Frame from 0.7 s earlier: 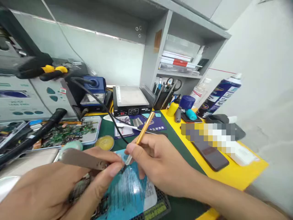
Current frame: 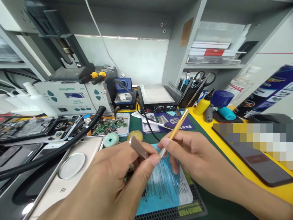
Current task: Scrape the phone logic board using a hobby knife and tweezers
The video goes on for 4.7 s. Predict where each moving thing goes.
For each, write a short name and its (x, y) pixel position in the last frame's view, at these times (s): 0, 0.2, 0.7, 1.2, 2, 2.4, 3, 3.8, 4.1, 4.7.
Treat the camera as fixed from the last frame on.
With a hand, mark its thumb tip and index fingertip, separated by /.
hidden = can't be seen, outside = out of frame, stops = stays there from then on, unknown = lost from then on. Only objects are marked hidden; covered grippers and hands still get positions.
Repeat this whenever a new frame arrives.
silver metal tweezers: (143, 152) (143, 152) (146, 151) (144, 150) (139, 148) (141, 149) (138, 146) (138, 148) (132, 142) (119, 132)
gold-handled hobby knife: (172, 136) (172, 136) (172, 135) (172, 135) (183, 148) (184, 148) (180, 142) (176, 137) (177, 133) (181, 133)
left hand: (156, 157)/(163, 159) (157, 157)/(162, 159) (159, 160)/(163, 162) (158, 155)/(167, 157) (146, 153)/(152, 159) (148, 153)/(154, 158) (147, 152)/(152, 159) (152, 152)/(152, 154) (145, 145)/(149, 155) (130, 124)/(138, 137)
right hand: (159, 139)/(167, 159) (158, 139)/(165, 158) (155, 137)/(161, 149) (159, 137)/(164, 155) (165, 156)/(158, 158) (165, 155)/(159, 157) (158, 149)/(156, 150) (160, 141)/(161, 149) (161, 137)/(162, 147) (168, 134)/(163, 148)

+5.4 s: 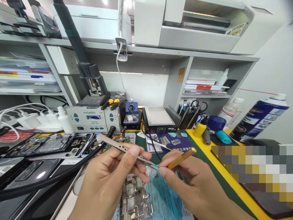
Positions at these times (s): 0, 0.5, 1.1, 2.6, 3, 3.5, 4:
silver metal tweezers: (129, 152) (122, 149) (122, 150) (91, 136) hidden hidden hidden
gold-handled hobby knife: (174, 164) (174, 159) (175, 157) hidden hidden hidden (174, 157)
left hand: (140, 148)/(145, 159) (132, 145)/(135, 156) (130, 145)/(131, 157) (101, 131)/(110, 140) unknown
right hand: (160, 167)/(160, 174) (162, 156)/(164, 169) (163, 154)/(166, 162) unknown

